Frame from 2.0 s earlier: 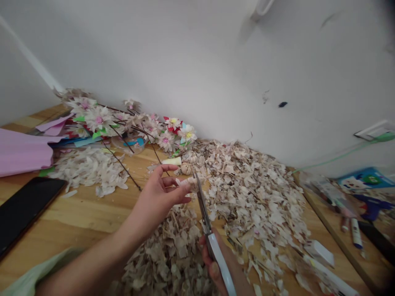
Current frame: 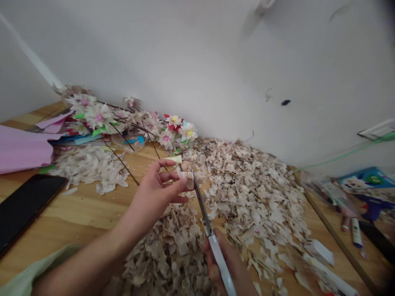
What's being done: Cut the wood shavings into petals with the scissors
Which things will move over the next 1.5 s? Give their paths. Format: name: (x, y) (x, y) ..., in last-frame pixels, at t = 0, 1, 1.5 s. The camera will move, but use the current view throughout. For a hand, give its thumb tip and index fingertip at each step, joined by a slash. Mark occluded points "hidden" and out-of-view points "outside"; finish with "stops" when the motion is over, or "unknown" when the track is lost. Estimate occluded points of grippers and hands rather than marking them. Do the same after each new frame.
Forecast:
white-handled scissors: (209, 228) (214, 224) (236, 213)
pale wood shaving: (186, 179) (182, 177) (207, 225)
left hand: (194, 177)/(176, 164) (188, 176)/(177, 160) (204, 227)/(201, 199)
right hand: (197, 257)/(200, 247) (210, 245)/(209, 242) (208, 231)/(220, 223)

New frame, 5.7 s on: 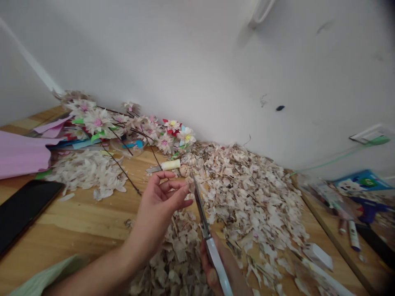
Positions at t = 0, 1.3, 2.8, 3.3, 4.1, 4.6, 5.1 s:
white-handled scissors: hidden (207, 234) (207, 235) (235, 222) (256, 213) (275, 218) (280, 218)
pale wood shaving: (188, 186) (186, 186) (186, 196) hidden hidden hidden hidden
left hand: (190, 184)/(174, 177) (187, 182)/(171, 173) (191, 188)/(175, 174) (122, 171)/(114, 161) (170, 201)/(172, 189) (220, 261)/(234, 228) (203, 242)/(207, 218)

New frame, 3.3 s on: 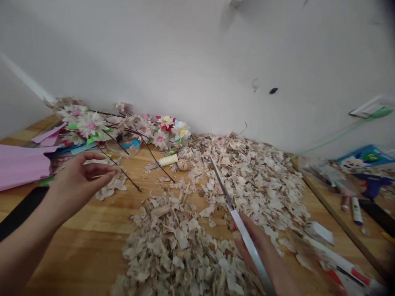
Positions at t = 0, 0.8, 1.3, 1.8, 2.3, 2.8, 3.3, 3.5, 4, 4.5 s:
white-handled scissors: (232, 208) (252, 198) (269, 200) (275, 200) (263, 201) (246, 203) (262, 202) (253, 202) (251, 206) (249, 208)
left hand: (118, 170)/(110, 162) (168, 194)/(169, 184) (219, 245)/(231, 214) (202, 229)/(206, 208) (204, 214)/(211, 201) (199, 207)/(208, 201) (217, 236)/(228, 220) (218, 225)/(225, 214) (213, 220)/(210, 201) (210, 221)/(202, 202)
right hand: (226, 233)/(228, 230) (238, 207)/(242, 214) (247, 212)/(247, 215) (245, 209)/(249, 211) (237, 207)/(242, 212) (231, 211)/(238, 212) (243, 211)/(252, 213) (238, 212)/(246, 212) (226, 216)/(233, 216) (224, 216)/(234, 220)

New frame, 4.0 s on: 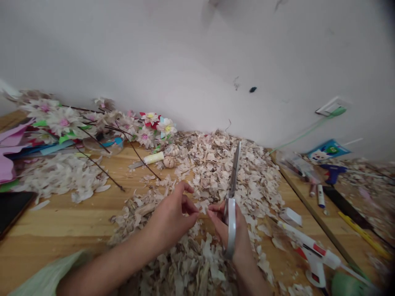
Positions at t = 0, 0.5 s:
left hand: (197, 214)/(194, 196) (193, 215)/(186, 198)

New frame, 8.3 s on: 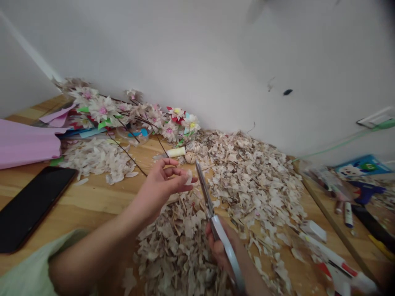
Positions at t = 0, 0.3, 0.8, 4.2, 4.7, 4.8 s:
white-handled scissors: hidden (229, 203) (235, 205) (210, 216) stops
pale wood shaving: (189, 177) (201, 199) (207, 219) (187, 168) (190, 179) (191, 180)
left hand: (191, 174)/(177, 165) (203, 200)/(195, 183) (204, 225)/(205, 204) (189, 168)/(174, 155) (194, 178)/(180, 164) (193, 178)/(180, 164)

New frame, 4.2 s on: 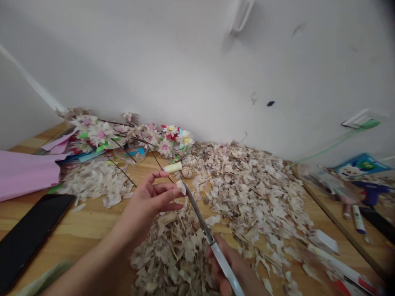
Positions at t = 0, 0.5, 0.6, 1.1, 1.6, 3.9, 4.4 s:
white-handled scissors: (209, 236) (210, 239) (209, 239) (209, 243) (208, 244) hidden hidden
pale wood shaving: (181, 187) (185, 198) (186, 199) (179, 203) (176, 206) hidden hidden
left hand: (182, 187)/(168, 175) (188, 197)/(174, 183) (187, 198)/(175, 183) (183, 205)/(174, 183) (179, 209)/(173, 187) (185, 246)/(199, 243) (186, 232)/(198, 231)
right hand: (214, 248)/(207, 258) (206, 254)/(205, 262) (209, 258)/(206, 261) (211, 273)/(209, 267) (213, 257)/(214, 272) unknown

